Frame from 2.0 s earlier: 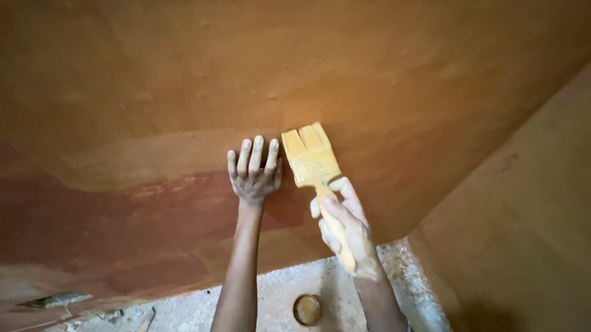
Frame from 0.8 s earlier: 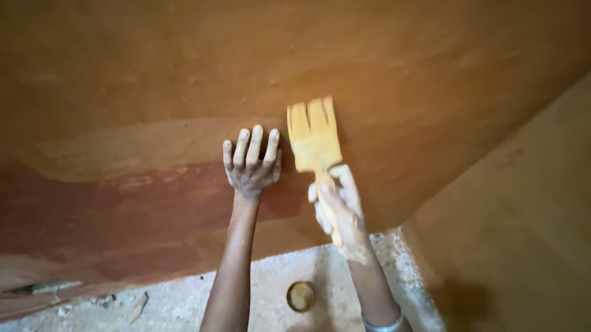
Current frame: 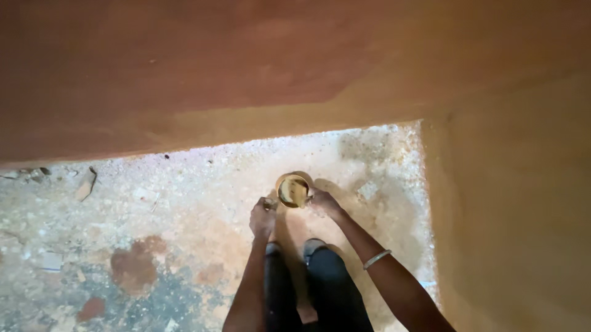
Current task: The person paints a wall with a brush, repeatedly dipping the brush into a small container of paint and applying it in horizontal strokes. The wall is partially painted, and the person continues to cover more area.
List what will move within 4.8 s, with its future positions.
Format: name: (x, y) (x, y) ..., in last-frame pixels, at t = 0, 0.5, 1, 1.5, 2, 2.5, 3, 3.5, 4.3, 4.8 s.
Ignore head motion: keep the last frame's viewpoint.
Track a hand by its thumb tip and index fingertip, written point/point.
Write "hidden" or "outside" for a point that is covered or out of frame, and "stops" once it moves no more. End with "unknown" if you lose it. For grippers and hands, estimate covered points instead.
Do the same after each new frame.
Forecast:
wide paintbrush coated in yellow paint: (298, 193) (301, 190) (306, 194) (315, 202) (321, 204) (308, 197) (314, 209) (316, 209) (308, 204) (305, 201)
right hand: (301, 195)/(301, 189) (298, 195)/(301, 194) (308, 197)/(304, 195) (323, 205)/(321, 206) (331, 211)/(327, 207) (324, 217)/(317, 202) (329, 231)/(318, 209) (331, 232)/(320, 210) (317, 218)/(315, 208) (317, 221)/(313, 206)

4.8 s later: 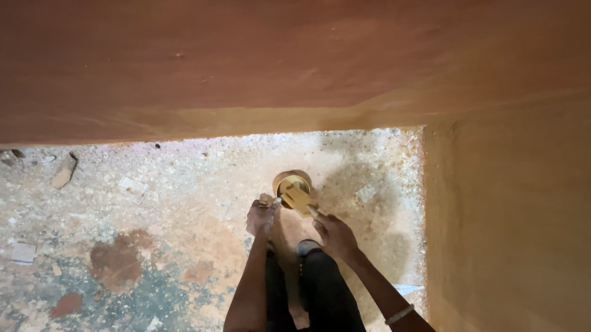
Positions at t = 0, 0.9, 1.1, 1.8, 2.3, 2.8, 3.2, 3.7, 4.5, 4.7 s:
wide paintbrush coated in yellow paint: (303, 203) (305, 199) (305, 205) (315, 215) (398, 101) (337, 160) (458, 115) (351, 150) (364, 151) (359, 153)
left hand: (280, 202)/(265, 206) (281, 203)/(265, 207) (280, 203)/(265, 205) (276, 186)/(262, 183) (368, 108)/(360, 66) (337, 110)/(336, 75) (344, 109)/(346, 71) (353, 113)/(356, 69) (348, 112)/(348, 73) (343, 114)/(345, 73)
right hand: (315, 225)/(311, 209) (316, 224)/(319, 208) (322, 233)/(324, 216) (320, 229)/(325, 211) (398, 154)/(386, 132) (329, 177)/(331, 181) (450, 185)/(444, 171) (344, 181)/(344, 182) (358, 181)/(356, 181) (356, 170)/(353, 173)

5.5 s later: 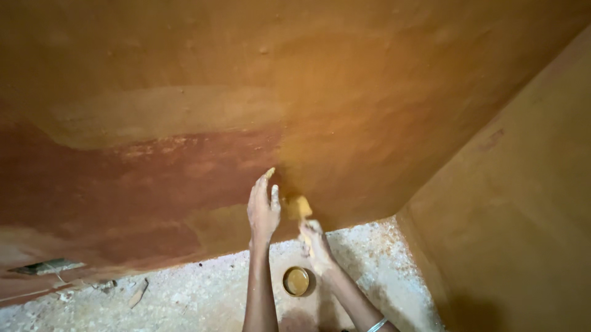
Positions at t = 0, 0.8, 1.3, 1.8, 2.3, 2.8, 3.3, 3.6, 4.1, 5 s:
wide paintbrush coated in yellow paint: (303, 211) (304, 214) (303, 183) (308, 181) (302, 210) (313, 162) (304, 202) (327, 137) (306, 203) (309, 202)
left hand: (274, 187)/(270, 171) (271, 189)/(269, 171) (274, 184)/(271, 167) (272, 184)/(269, 168) (272, 186)/(269, 170) (273, 185)/(268, 169) (279, 171)/(275, 154) (278, 159)/(274, 142) (283, 149)/(280, 138) (287, 140)/(286, 144)
right hand: (302, 223)/(303, 226) (305, 225)/(306, 227) (308, 209)/(308, 205) (316, 204)/(316, 202) (304, 226)/(304, 226) (321, 194)/(317, 185) (306, 212)/(307, 215) (336, 172)/(331, 164) (309, 213)/(309, 215) (312, 213)/(313, 216)

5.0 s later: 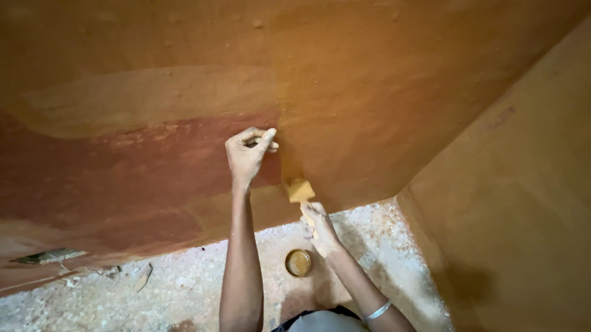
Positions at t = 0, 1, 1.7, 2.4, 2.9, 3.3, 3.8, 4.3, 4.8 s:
wide paintbrush coated in yellow paint: (301, 194) (299, 188) (302, 167) (317, 66) (303, 180) (333, 62) (300, 176) (307, 146) (297, 172)
left hand: (272, 132)/(272, 135) (268, 126)/(268, 134) (259, 82)/(258, 63) (263, 88)/(268, 65) (265, 82)/(267, 62) (262, 80)/(264, 63) (260, 82)/(263, 60) (261, 81)/(263, 59) (249, 165)/(238, 147)
right hand: (304, 205)/(306, 208) (301, 197)/(303, 200) (309, 189)/(310, 190) (328, 116)/(322, 106) (307, 195)/(310, 200) (344, 119)/(337, 110) (304, 191)/(306, 195) (310, 174)/(309, 168) (304, 190)/(304, 191)

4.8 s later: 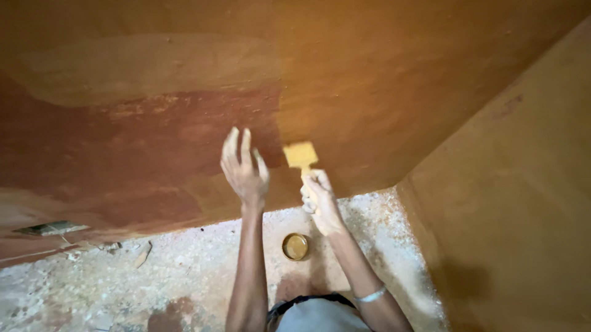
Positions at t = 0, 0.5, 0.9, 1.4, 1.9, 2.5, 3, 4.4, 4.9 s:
wide paintbrush coated in yellow paint: (302, 159) (301, 172) (307, 152) (304, 178) (316, 136) (299, 172) (301, 184) (293, 143) (307, 119)
left hand: (254, 149)/(245, 129) (271, 162)/(270, 127) (267, 167)/(275, 134) (274, 173)/(266, 142) (278, 168)/(272, 155) (275, 172)/(269, 157) (277, 170)/(271, 155) (263, 154)/(257, 139) (264, 103)/(253, 79)
right hand: (307, 177)/(308, 177) (305, 193)/(305, 193) (313, 175)/(312, 175) (307, 195)/(307, 195) (323, 169)/(319, 161) (304, 187)/(303, 186) (303, 201)/(303, 201) (301, 171)/(298, 163) (319, 155)/(315, 149)

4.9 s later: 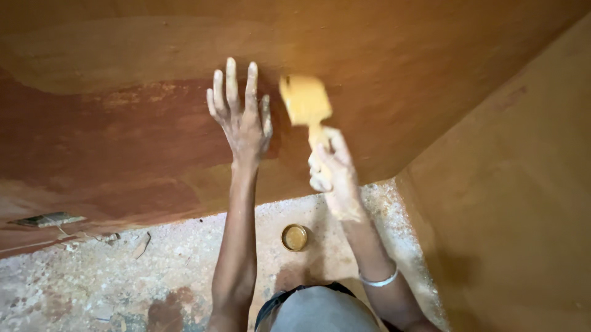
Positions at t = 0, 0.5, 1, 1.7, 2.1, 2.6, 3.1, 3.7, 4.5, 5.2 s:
wide paintbrush coated in yellow paint: (309, 111) (304, 173) (340, 48) (335, 82) (315, 149) (352, 70) (321, 166) (335, 69) (335, 99) (326, 123)
left hand: (265, 96)/(253, 71) (271, 96)/(261, 76) (271, 97)/(263, 77) (271, 100)/(262, 80) (269, 103)/(258, 82) (261, 89)/(253, 67) (289, 66)/(286, 40) (270, 93)/(260, 73) (274, 117)/(267, 101) (272, 118)/(264, 102)
right hand: (322, 148)/(317, 141) (308, 192)/(307, 190) (350, 115)/(343, 93) (346, 140)/(339, 122) (320, 183)/(318, 180) (360, 129)/(357, 112) (325, 182)/(324, 180) (341, 118)/(340, 102) (342, 147)/(334, 129) (341, 164)/(325, 152)

